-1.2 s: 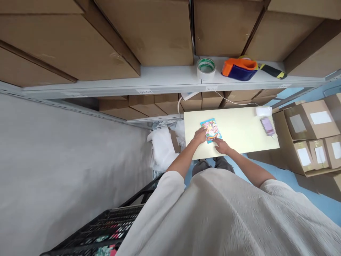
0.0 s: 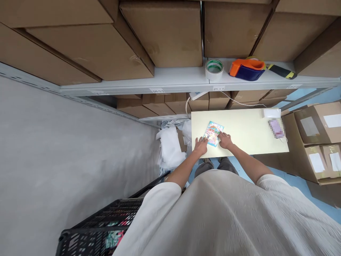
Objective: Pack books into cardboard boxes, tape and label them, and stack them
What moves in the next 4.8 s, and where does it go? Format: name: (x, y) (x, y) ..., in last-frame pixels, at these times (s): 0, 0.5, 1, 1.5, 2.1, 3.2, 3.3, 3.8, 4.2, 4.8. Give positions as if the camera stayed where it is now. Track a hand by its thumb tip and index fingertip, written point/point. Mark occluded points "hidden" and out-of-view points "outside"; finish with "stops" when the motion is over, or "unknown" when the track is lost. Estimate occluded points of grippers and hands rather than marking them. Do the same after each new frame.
colorful blue children's book: (213, 134) (212, 134) (212, 135) (213, 136) (215, 130) (212, 132) (214, 132) (215, 129) (206, 131) (205, 130)
left hand: (205, 148)/(209, 140) (206, 145)/(209, 140) (209, 149)/(210, 141) (209, 149)/(210, 140) (212, 133)/(213, 129) (205, 144)/(207, 136) (208, 143)/(210, 135) (210, 133)/(212, 133) (200, 136)/(201, 133) (202, 150)/(205, 144)
right hand: (221, 142)/(217, 137) (219, 141)/(220, 133) (218, 140)/(219, 137) (218, 140)/(220, 138) (219, 132)/(218, 133) unknown

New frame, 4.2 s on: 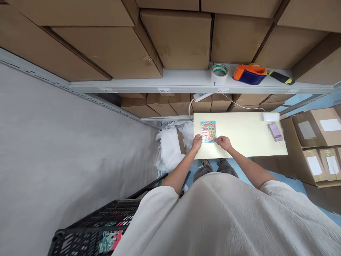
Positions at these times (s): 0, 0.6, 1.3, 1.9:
colorful blue children's book: (208, 132) (207, 131) (201, 123) (201, 123)
left hand: (201, 136)/(202, 134) (203, 151)/(206, 145) (199, 142)/(201, 134) (200, 142)/(203, 133)
right hand: (217, 141)/(216, 141) (215, 149)/(211, 142) (209, 141)/(205, 134) (220, 138)/(217, 132)

